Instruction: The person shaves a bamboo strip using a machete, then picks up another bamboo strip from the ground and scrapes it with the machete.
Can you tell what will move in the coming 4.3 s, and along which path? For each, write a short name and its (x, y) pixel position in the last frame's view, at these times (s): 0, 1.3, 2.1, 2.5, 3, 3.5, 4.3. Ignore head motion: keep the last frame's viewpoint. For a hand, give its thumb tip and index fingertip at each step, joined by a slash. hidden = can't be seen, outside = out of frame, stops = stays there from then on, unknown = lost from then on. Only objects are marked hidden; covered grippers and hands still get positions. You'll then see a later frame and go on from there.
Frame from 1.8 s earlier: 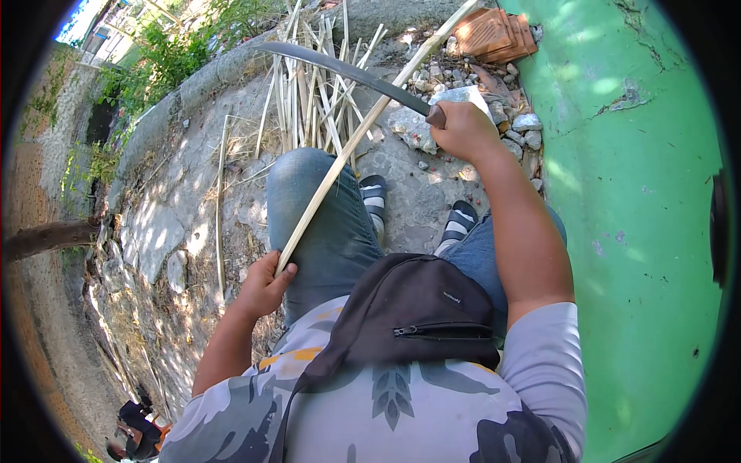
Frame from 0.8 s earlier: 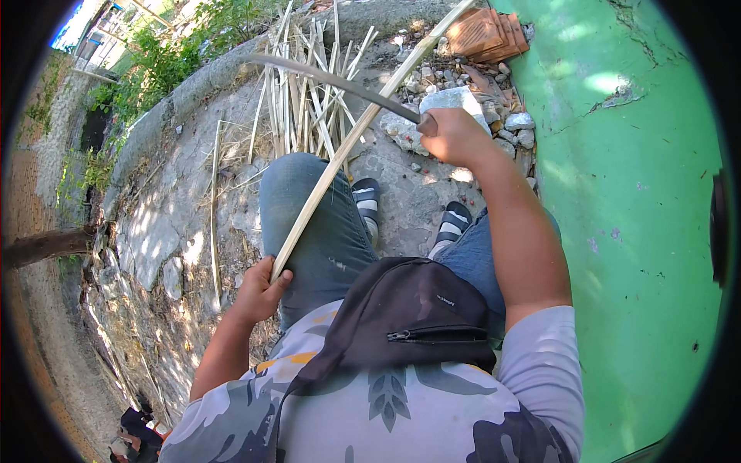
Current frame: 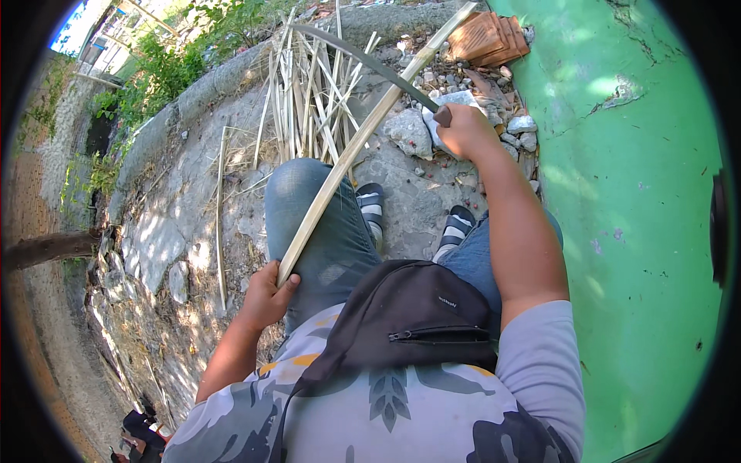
machete with wooden handle: (382, 69) (362, 77) (394, 55) (408, 49) (407, 49) (401, 50) (421, 54)
long pale bamboo strip: (364, 133) (367, 117) (369, 128) (372, 129) (370, 128) (369, 122) (369, 133)
right hand: (437, 129)/(439, 125) (433, 113)/(443, 107) (441, 105)/(456, 108) (444, 101)/(457, 102) (446, 99)/(456, 100) (443, 101)/(456, 101) (444, 96)/(461, 106)

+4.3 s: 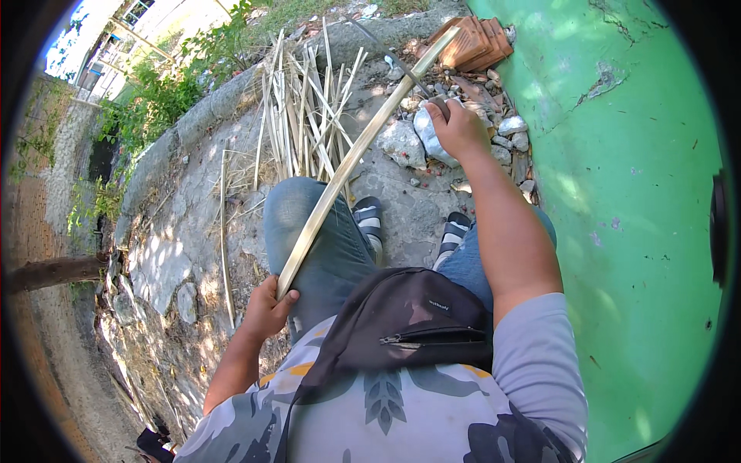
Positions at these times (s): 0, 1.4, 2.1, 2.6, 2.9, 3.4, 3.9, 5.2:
machete with wooden handle: (402, 66) (340, 113) (327, 117) (350, 97) (336, 109) (360, 86) (367, 80) (382, 72)
right hand: (427, 105)/(446, 113) (391, 148)/(410, 138) (389, 144)/(405, 136) (393, 140)/(413, 133) (390, 140)/(411, 134) (401, 131)/(420, 130) (409, 124)/(428, 125) (411, 119)/(426, 122)

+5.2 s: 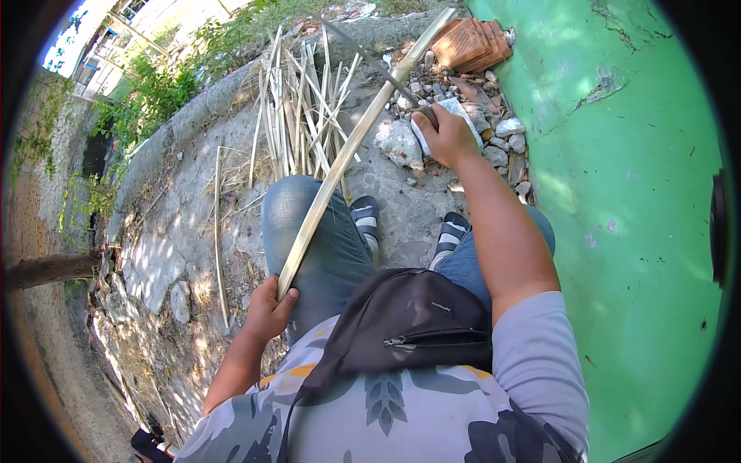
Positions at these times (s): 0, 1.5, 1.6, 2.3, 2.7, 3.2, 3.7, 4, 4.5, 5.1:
machete with wooden handle: (383, 72) (493, 34) (491, 34) (321, 101) (320, 108) (305, 126) (312, 124) (327, 101) (320, 115) (326, 95)
long pale bamboo strip: (353, 141) (393, 150) (391, 149) (372, 96) (375, 100) (353, 99) (360, 102) (371, 109) (369, 110) (365, 104)
left hand: (297, 291)/(283, 294) (306, 279)/(277, 239) (318, 268)/(288, 224) (319, 208)/(307, 224) (318, 208)/(303, 223) (315, 205)/(302, 221) (318, 204)/(303, 220) stops
right hand: (411, 119)/(426, 122) (453, 79)/(451, 76) (451, 80)/(449, 76) (403, 136)/(405, 119) (410, 140)/(414, 126) (395, 143)/(397, 133) (400, 142)/(398, 130) (410, 135)/(411, 124) (408, 140)/(407, 132) (410, 135)/(408, 126)

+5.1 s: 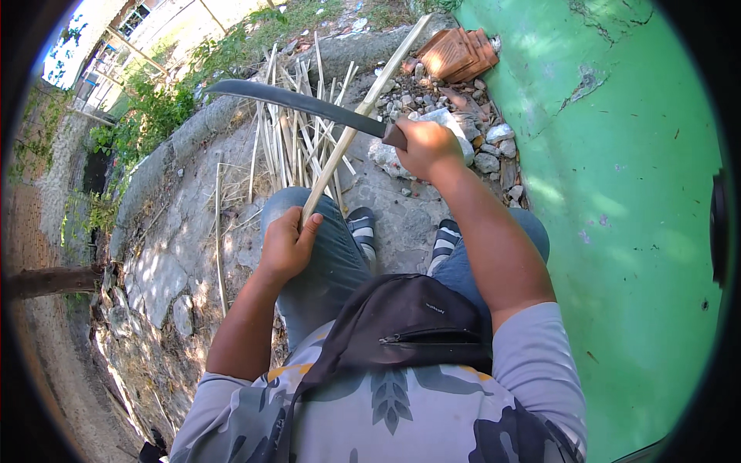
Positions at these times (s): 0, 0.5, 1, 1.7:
machete with wooden handle: (322, 109) (310, 135) (302, 152) (309, 118)
right hand: (402, 144)/(400, 136) (390, 158)/(390, 148) (387, 159)/(386, 152) (387, 155)/(388, 143)

